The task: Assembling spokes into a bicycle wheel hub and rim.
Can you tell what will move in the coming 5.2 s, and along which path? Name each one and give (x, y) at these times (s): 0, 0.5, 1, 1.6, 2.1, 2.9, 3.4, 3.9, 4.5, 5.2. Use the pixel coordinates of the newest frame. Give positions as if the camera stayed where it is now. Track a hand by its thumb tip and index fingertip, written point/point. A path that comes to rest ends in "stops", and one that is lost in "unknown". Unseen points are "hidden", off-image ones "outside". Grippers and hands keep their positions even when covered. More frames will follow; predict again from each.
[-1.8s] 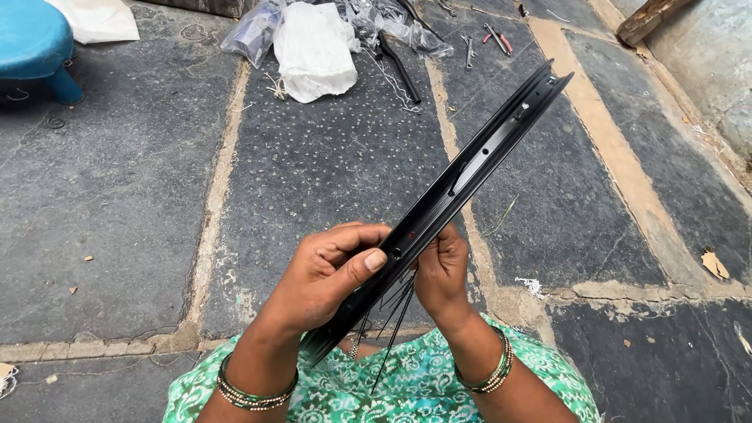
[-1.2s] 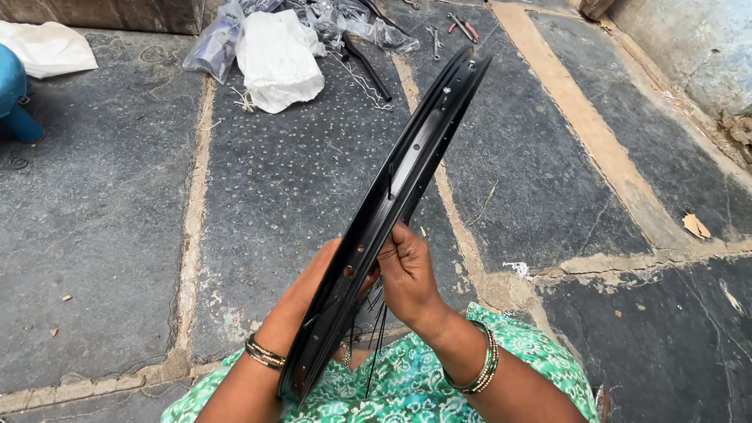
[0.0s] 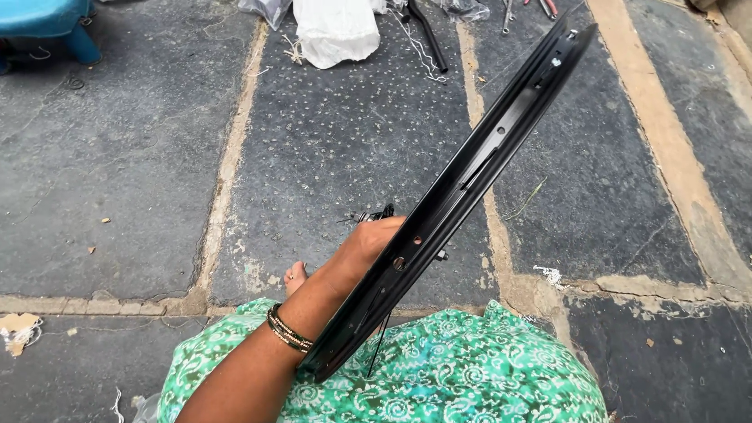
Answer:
black bicycle wheel with hub and spokes: (447, 206) (436, 196) (435, 207) (422, 221) (425, 223) (419, 224) (422, 225) (427, 227) (429, 225) (421, 204)
small silver spoke nipple: hidden hidden hidden (488, 142) (481, 143) (482, 136) (483, 132) (484, 145) (454, 114) (439, 99)
left hand: (418, 254)/(427, 238) (411, 238)/(412, 237) (418, 248)/(418, 242) (417, 253)/(416, 253) (419, 254)/(417, 257) (415, 250)/(411, 254) (416, 254)/(412, 254) (421, 256)/(418, 255) (422, 254)/(418, 257) (408, 227)/(418, 236)

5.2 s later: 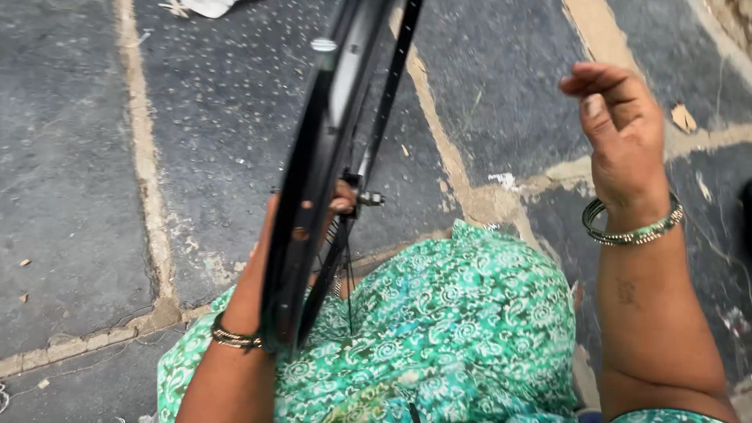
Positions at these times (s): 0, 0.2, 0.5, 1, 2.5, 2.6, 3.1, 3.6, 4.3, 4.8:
black bicycle wheel with hub and spokes: (338, 165) (317, 150) (332, 156) (327, 160) (355, 174) (357, 171) (357, 172) (360, 171) (358, 169) (364, 173)
small silver spoke nipple: (323, 46) hidden hidden hidden (404, 90) (407, 89) (411, 88) (413, 87) (405, 95) (406, 103)
small silver spoke nipple: hidden hidden hidden hidden (285, 318) (284, 321) (280, 331) (285, 321) (304, 345) (308, 334)
left hand: (331, 192)/(344, 198) (336, 197)/(340, 199) (329, 205)/(331, 205) (335, 209)/(337, 208) (345, 224)/(346, 213) (347, 223)/(346, 213) (349, 222)/(350, 212) (348, 222)/(351, 210) (341, 226)/(342, 216) (343, 225)/(344, 219)
right hand: (582, 109)/(577, 83) (555, 214)/(554, 210) (484, 269)/(491, 244) (484, 275)/(482, 263) (319, 329)/(309, 328) (317, 332)/(306, 334) (307, 346)/(293, 361) (304, 343)/(281, 354) (279, 372)/(301, 328) (287, 362)/(300, 298)

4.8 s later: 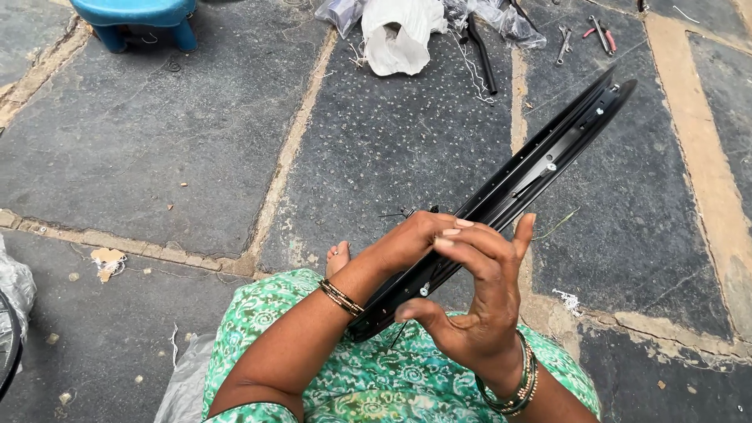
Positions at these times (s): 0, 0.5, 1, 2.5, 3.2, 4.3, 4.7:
black bicycle wheel with hub and spokes: (490, 209) (496, 208) (488, 199) (535, 199) (532, 196) (486, 194) (491, 197)
small silver spoke nipple: (551, 167) (543, 172) (499, 167) hidden hidden hidden hidden
small silver spoke nipple: (424, 290) (426, 293) hidden (546, 124) (554, 122) (555, 118) (562, 118)
left hand: (455, 243)/(456, 239) (458, 250)/(456, 245) (442, 233)/(447, 229) (441, 208)/(474, 165) (480, 232)/(487, 217) (484, 235)/(491, 218) (487, 233)/(494, 217)
right hand: (401, 303)/(430, 263) (408, 309)/(428, 266) (423, 245)/(443, 250) (470, 261)/(456, 218) (423, 247)/(422, 239) (448, 228)/(446, 214) (431, 245)/(446, 232)

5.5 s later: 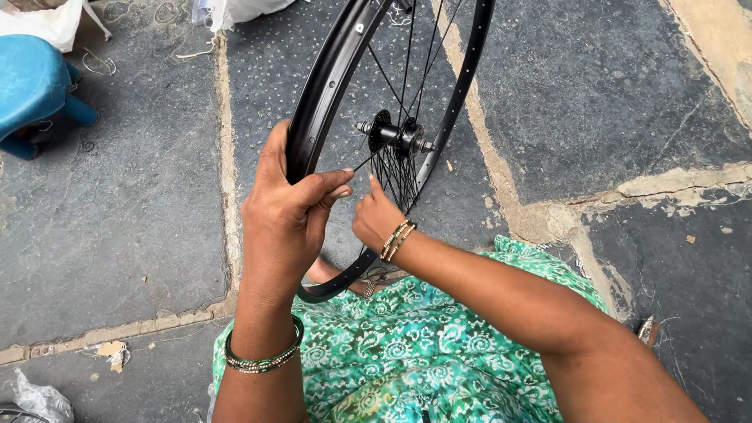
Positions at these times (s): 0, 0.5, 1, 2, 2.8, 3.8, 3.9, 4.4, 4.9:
black bicycle wheel with hub and spokes: (390, 132) (385, 130) (397, 126) (396, 126) (395, 113) (402, 113) (403, 112) (400, 112) (395, 127)
small silver spoke nipple: (358, 27) (349, 29) (418, 35) (421, 31) (423, 10) outside (435, 2) (433, 3) (430, 10)
left hand: (351, 189)/(344, 171) (348, 192)/(343, 173) (342, 179)/(327, 119) (360, 195)/(372, 156) (361, 186)/(378, 153) (368, 179)/(386, 144) (369, 178)/(387, 145) (368, 179)/(388, 146) (373, 186)/(391, 147)
right hand: (367, 221)/(373, 214) (372, 199)/(369, 199) (383, 160)/(378, 155) (386, 163)/(380, 160) (370, 208)/(363, 204) (394, 189)/(392, 178) (393, 188)/(392, 181) (390, 186)/(390, 179) (375, 192)/(376, 180)

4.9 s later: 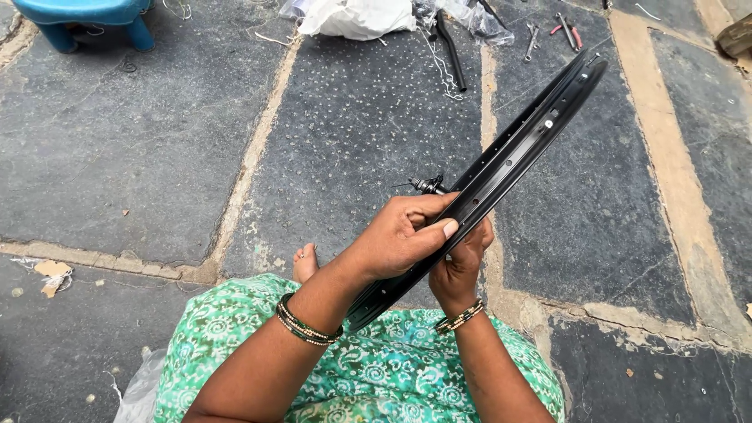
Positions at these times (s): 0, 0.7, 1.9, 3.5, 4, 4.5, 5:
black bicycle wheel with hub and spokes: (477, 192) (467, 207) (427, 217) (425, 210) (422, 216) (416, 217) (424, 213)
small silver spoke nipple: (549, 123) (568, 109) (511, 111) (490, 126) (489, 134) (482, 133) (488, 127)
left hand: (451, 229)/(474, 205) (454, 219)/(476, 207) (420, 242)/(427, 231) (423, 238)/(429, 234) (405, 232)/(410, 227) (376, 236)/(381, 231) (427, 232)/(432, 224)
right hand: (426, 236)/(430, 226) (429, 237)/(424, 231) (431, 280)/(437, 250) unknown

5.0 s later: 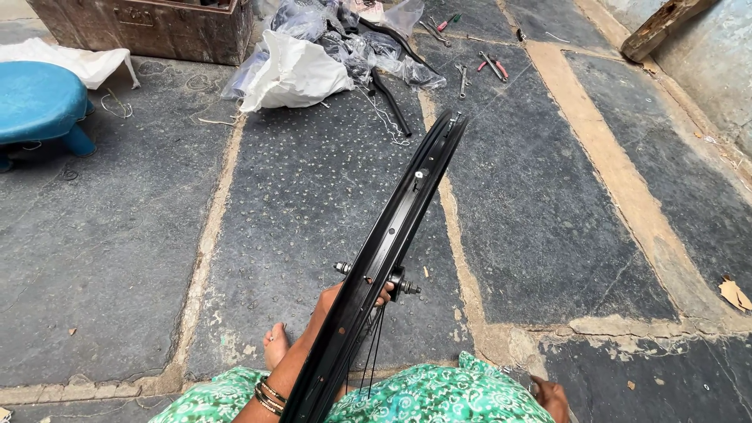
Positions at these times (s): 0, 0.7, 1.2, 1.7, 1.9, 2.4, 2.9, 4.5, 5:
small silver spoke nipple: (418, 175) (440, 155) (436, 154) (432, 153) (434, 155) (435, 158) (439, 169) (413, 174) (401, 177)
small silver spoke nipple: hidden (407, 244) (362, 269) (358, 270) (353, 276) (367, 272) (381, 269) (352, 273) (337, 273)
left hand: (380, 290)/(384, 279) (383, 299)/(386, 287) (377, 303)/(386, 280) (379, 300)/(385, 278) (379, 300)/(384, 276) (378, 300)/(381, 288) (379, 310)/(379, 295) (382, 295)/(388, 291) (374, 297)/(383, 297)

